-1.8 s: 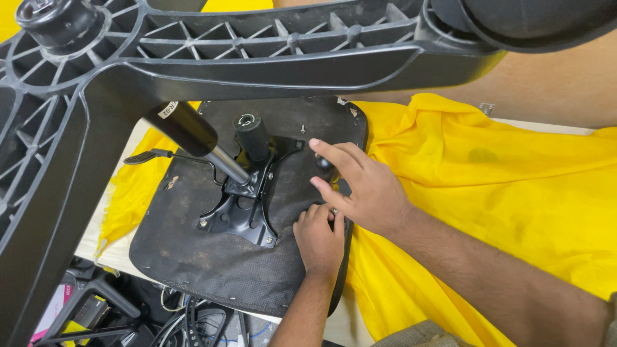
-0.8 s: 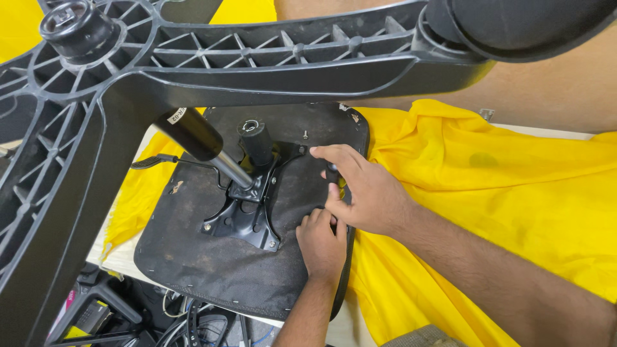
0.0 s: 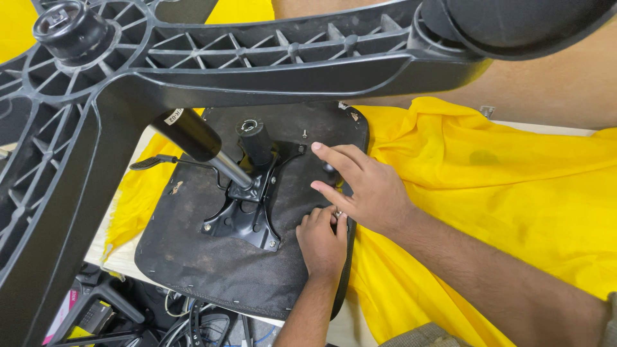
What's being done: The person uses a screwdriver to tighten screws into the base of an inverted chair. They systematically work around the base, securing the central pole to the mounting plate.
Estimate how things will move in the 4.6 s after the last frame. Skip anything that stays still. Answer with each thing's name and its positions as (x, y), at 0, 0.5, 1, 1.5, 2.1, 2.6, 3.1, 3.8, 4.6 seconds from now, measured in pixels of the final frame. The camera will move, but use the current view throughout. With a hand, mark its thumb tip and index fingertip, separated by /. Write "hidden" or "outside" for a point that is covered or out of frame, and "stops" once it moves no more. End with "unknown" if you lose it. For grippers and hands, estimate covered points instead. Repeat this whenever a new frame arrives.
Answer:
right hand: (321, 187)/(318, 147) (319, 190)/(310, 152) (317, 190)/(308, 153) (315, 192)/(306, 155) (314, 186)/(312, 146) (325, 186)/(314, 149) (314, 188)/(311, 149) (315, 187)/(307, 144) (312, 187)/(305, 154)

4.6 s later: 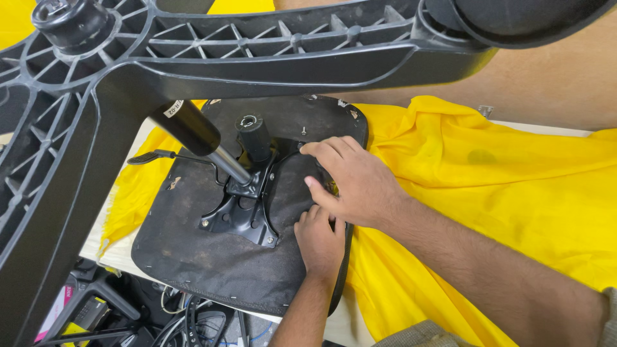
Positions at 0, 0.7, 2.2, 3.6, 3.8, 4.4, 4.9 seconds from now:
black-handled screwdriver: (328, 179) (330, 180) (349, 186) (353, 187) (350, 182) (346, 181) (344, 181)
right hand: (311, 184)/(304, 150) (310, 183)/(302, 146) (334, 181)/(314, 139) (339, 190)/(327, 154) (330, 185)/(320, 149) (343, 185)/(329, 140) (332, 179)/(325, 148)

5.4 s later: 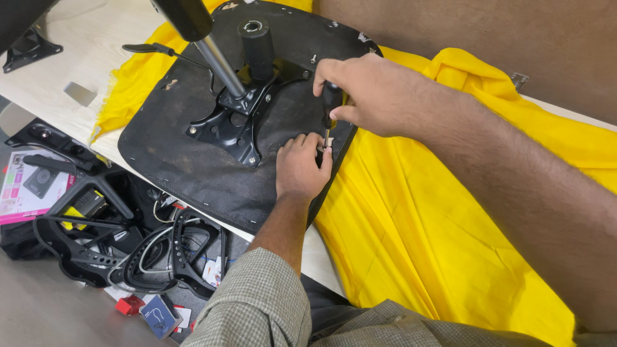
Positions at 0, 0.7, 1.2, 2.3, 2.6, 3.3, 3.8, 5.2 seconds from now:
black-handled screwdriver: (330, 108) (322, 113) hidden (333, 132) (340, 128) hidden hidden (337, 133)
right hand: (334, 118)/(323, 87) (326, 124)/(335, 92) (305, 123)/(322, 103) (341, 121)/(340, 103) (347, 127)/(368, 105) (329, 127)/(328, 104) (329, 123)/(334, 107) (356, 114)/(361, 109)

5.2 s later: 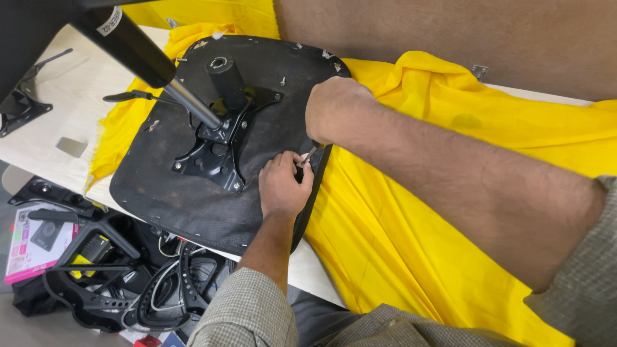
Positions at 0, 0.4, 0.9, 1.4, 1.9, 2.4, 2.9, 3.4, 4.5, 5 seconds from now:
black-handled screwdriver: (313, 148) (318, 150) (323, 152) (303, 162) (302, 127) (303, 95) (293, 72) (287, 79) (306, 79) (324, 85)
black office chair with star base: (217, 125) (217, 125) (217, 125) (212, 124) (232, 116) (235, 120) (238, 125) (239, 125) (241, 119) (239, 119)
small silver screw: (301, 164) (306, 159) (312, 154) stops
left hand: (308, 166)/(299, 164) (313, 175)/(300, 159) (320, 216)/(307, 182) (314, 229)/(303, 191) (280, 175)/(273, 164) (252, 121)/(198, 113) (250, 121)/(206, 119) (253, 120)/(210, 119) (260, 116)/(217, 115) (260, 115)/(217, 117)
right hand: (327, 128)/(333, 123) (317, 161)/(326, 143) (337, 161)/(350, 143) (309, 177)/(322, 157) (304, 142)/(322, 134) (298, 112)/(305, 115) (294, 88)/(297, 85) (297, 93)/(288, 75) (314, 93)/(314, 81) (321, 106)/(327, 98)

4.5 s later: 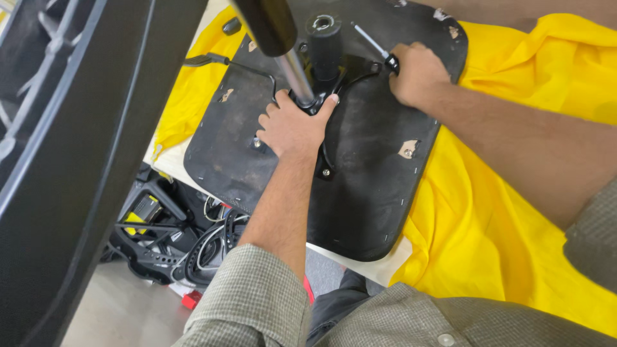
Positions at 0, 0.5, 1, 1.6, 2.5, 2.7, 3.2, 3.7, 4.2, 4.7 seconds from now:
black-handled screwdriver: (388, 58) (413, 68) (408, 78) (406, 52) (396, 47) (396, 51) (395, 59) (411, 60) (412, 55) (415, 54)
left hand: (336, 101)/(282, 95) (335, 100)/(282, 97) (332, 96)/(280, 98) (331, 98)/(283, 100) (331, 97)/(283, 98) (332, 98)/(284, 98) (327, 98)/(273, 97) (406, 140)/(385, 101) (406, 151)/(385, 120) (405, 150)/(384, 120)
right hand: (394, 76)/(396, 61) (406, 94)/(413, 84) (391, 89)/(395, 84) (383, 66)/(393, 53) (373, 63)/(386, 55) (387, 47)/(388, 55) (399, 72)/(403, 64) (407, 52)/(421, 48) (413, 41)/(425, 44) (416, 39)/(425, 46)

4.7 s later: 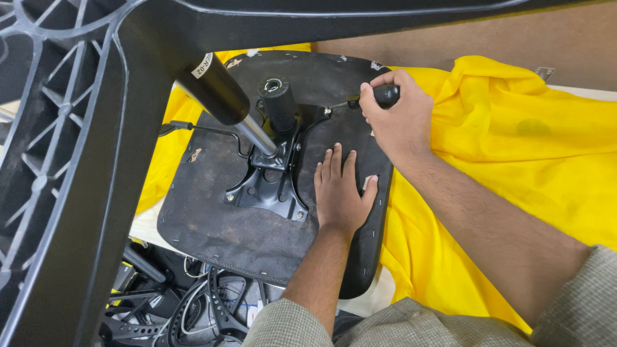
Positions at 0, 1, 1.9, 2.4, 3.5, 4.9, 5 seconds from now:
black-handled screwdriver: (364, 99) (364, 99) (360, 100) (341, 68) (334, 72) (340, 77) hidden
left hand: (372, 178)/(350, 153) (347, 141)/(327, 116) (348, 136)/(325, 110) (349, 134)/(327, 107) (352, 175)/(331, 149) stops
right hand: (363, 87)/(372, 91) (363, 91)/(372, 92) (356, 92)/(367, 89) (334, 55)/(350, 53) (325, 54)/(342, 35) (329, 58)/(362, 56) (333, 65)/(354, 39)

